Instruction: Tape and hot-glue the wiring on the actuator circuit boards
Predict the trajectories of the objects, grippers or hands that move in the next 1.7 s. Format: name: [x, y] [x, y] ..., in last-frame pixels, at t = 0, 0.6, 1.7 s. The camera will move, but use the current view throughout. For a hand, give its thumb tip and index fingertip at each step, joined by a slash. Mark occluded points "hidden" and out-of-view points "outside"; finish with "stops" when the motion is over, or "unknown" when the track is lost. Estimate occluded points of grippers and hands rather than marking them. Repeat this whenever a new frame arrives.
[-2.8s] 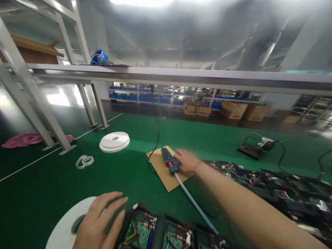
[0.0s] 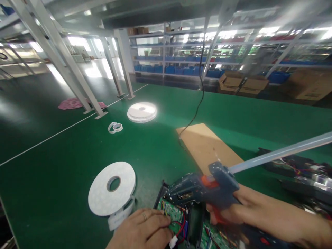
right hand: [220, 217]/[214, 212] [217, 216]/[215, 218] [217, 217]/[220, 221]

